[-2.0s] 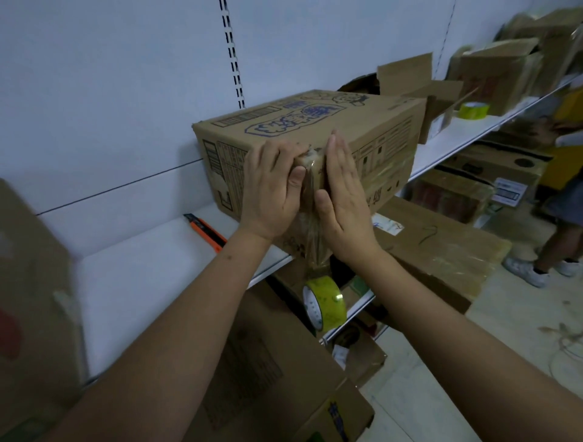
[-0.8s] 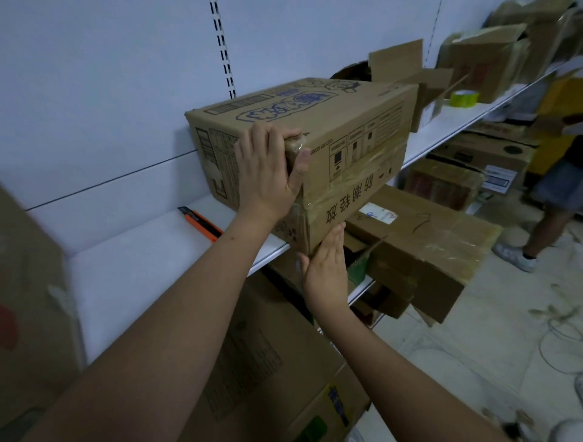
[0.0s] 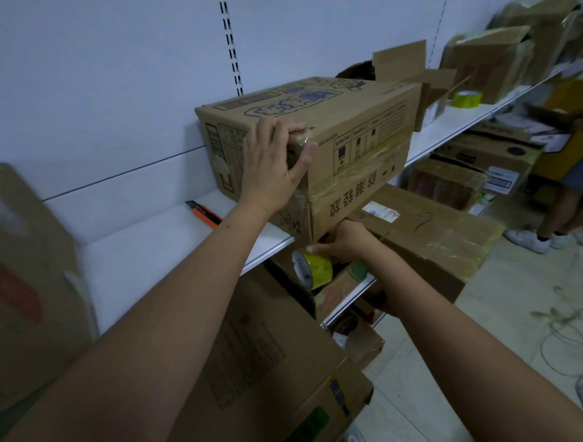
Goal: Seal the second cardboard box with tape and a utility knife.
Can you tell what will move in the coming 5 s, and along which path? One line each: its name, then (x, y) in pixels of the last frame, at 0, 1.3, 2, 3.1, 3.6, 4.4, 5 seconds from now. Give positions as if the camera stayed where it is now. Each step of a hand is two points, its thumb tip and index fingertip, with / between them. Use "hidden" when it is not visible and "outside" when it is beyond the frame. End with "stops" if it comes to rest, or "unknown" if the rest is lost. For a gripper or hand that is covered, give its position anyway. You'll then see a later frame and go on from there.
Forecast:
yellow-green tape roll: (312, 269) (312, 269) (335, 278) (329, 302) (267, 334) (234, 335) (234, 330)
orange utility knife: (205, 215) (334, 283) (356, 260) (379, 265) (226, 239) (231, 241) (231, 241)
left hand: (311, 139)/(296, 130) (261, 313)/(272, 296) (318, 267)/(312, 254) (316, 279)/(320, 280) (252, 306)/(257, 302) (226, 318)/(199, 302) (225, 305)/(214, 295)
right hand: (306, 250)/(321, 239) (338, 305)/(343, 283) (363, 266)/(346, 245) (376, 269)/(363, 247) (244, 248)/(233, 229) (227, 295)/(222, 298) (214, 282)/(214, 284)

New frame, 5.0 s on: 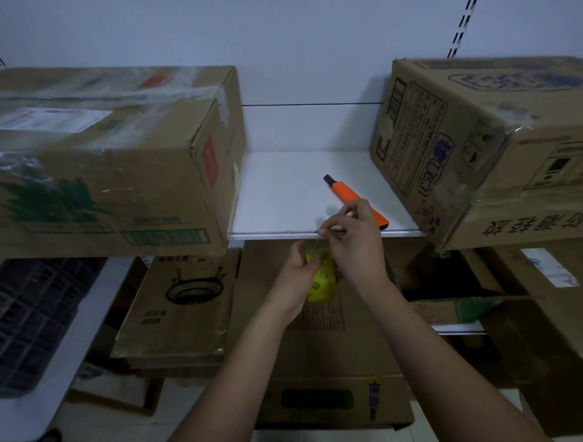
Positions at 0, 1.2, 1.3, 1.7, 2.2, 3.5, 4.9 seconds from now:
large cardboard box with blue cartoon print: (487, 148) (487, 148) (487, 148) (510, 148) (519, 149) outside (571, 141)
yellow-green tape roll: (320, 278) (322, 262) (322, 262) (322, 262) (322, 262) (322, 262) (324, 280)
left hand: (323, 255)/(318, 241) (393, 235)/(386, 250) (446, 243)/(426, 260) (427, 232)/(418, 246) (457, 222)/(441, 241) outside (326, 240)/(325, 244)
right hand: (325, 230)/(324, 231) (512, 251)/(507, 252) (501, 245)/(498, 247) outside outside outside (344, 254)/(337, 213)

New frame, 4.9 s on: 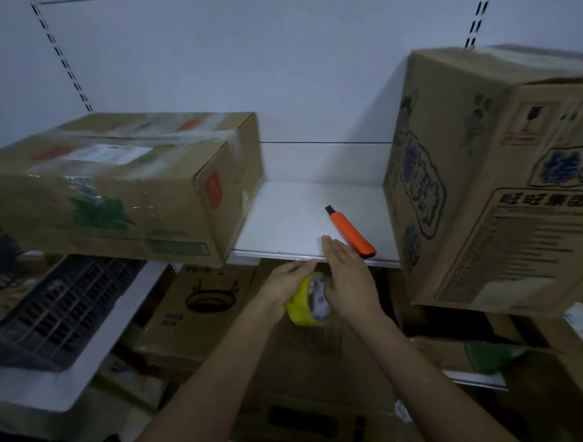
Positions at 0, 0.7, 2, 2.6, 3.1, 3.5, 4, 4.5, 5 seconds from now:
yellow-green tape roll: (309, 300) (314, 232) (449, 94) (458, 113) (453, 116) (454, 117) (445, 121) (446, 122) (508, 142)
orange utility knife: (352, 232) (352, 232) (352, 232) (352, 232) (352, 232) (352, 232) (342, 224) (374, 250) outside
left hand: (315, 263)/(315, 267) (344, 216)/(346, 216) (495, 91)/(530, 40) (504, 106)/(564, 50) (514, 107)/(559, 53) (470, 82)/(446, 115) (473, 83)/(432, 122) (483, 93)/(466, 112) outside/(550, 121)
right hand: (330, 277)/(327, 239) (350, 190)/(350, 200) outside outside outside (543, 87)/(546, 72) (351, 250)/(349, 218) (374, 263)/(384, 247) outside

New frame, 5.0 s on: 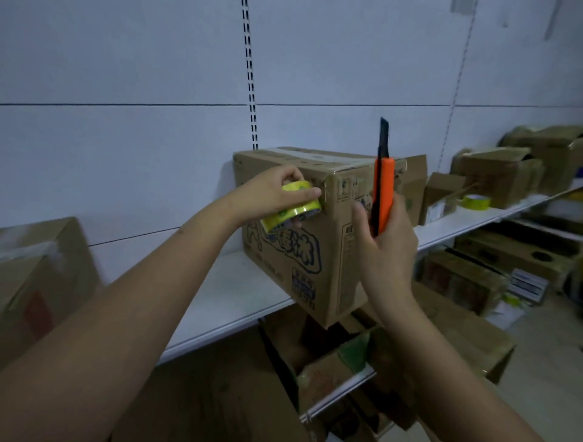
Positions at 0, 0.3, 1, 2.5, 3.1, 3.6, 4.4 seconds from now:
yellow-green tape roll: (291, 206) (289, 213) (272, 221) (237, 318) (442, 282) (416, 279) (394, 289)
orange utility knife: (383, 182) (326, 156) (302, 196) (272, 255) (454, 249) (393, 240) (404, 238)
left hand: (321, 190)/(306, 191) (314, 198)/(307, 188) (283, 196)/(290, 201) (240, 285)/(243, 287) (454, 255)/(454, 256) (423, 262)/(421, 258) (392, 261)/(360, 255)
right hand: (354, 203)/(364, 206) (315, 172)/(326, 165) (302, 216)/(310, 207) (275, 268)/(271, 249) (460, 258)/(451, 250) (403, 236)/(395, 232) (383, 256)/(384, 255)

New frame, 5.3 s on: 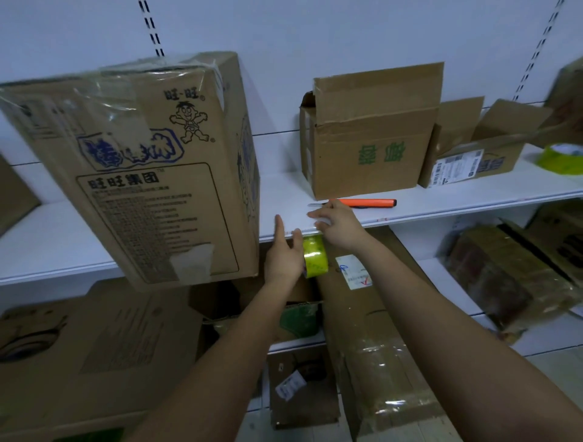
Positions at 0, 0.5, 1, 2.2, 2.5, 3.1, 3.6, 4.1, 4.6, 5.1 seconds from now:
large cardboard box with blue cartoon print: (150, 169) (150, 169) (166, 176) outside outside outside (54, 186) (101, 174) (99, 172) (87, 167)
left hand: (301, 227)/(278, 211) (47, 61)/(84, 63) outside/(28, 59) outside outside outside outside outside outside outside
right hand: (317, 224)/(312, 215) (208, 48)/(200, 6) (187, 71)/(182, 59) (30, 154)/(42, 130) (80, 164)/(102, 163) outside outside (99, 152)/(160, 102) (94, 166)/(151, 158) (89, 168)/(137, 156)

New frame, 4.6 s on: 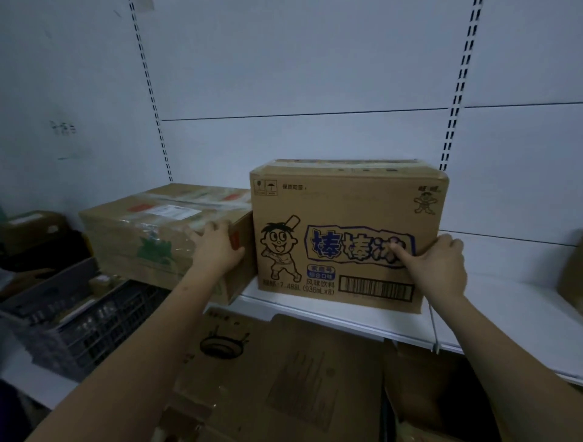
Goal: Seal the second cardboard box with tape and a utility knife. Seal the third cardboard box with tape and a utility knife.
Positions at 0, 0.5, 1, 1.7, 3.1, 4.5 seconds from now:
large cardboard box with blue cartoon print: (346, 235) (334, 228) (326, 226) stops
small cardboard box with green characters: (574, 278) (574, 278) (574, 278) outside (506, 271) (531, 268)
left hand: (246, 248)/(229, 223) (243, 256)/(228, 224) (475, 338)/(482, 325) outside/(574, 341) (534, 245)/(497, 229) outside
right hand: (392, 243)/(433, 247) (379, 242)/(417, 240) outside outside outside/(566, 231) outside

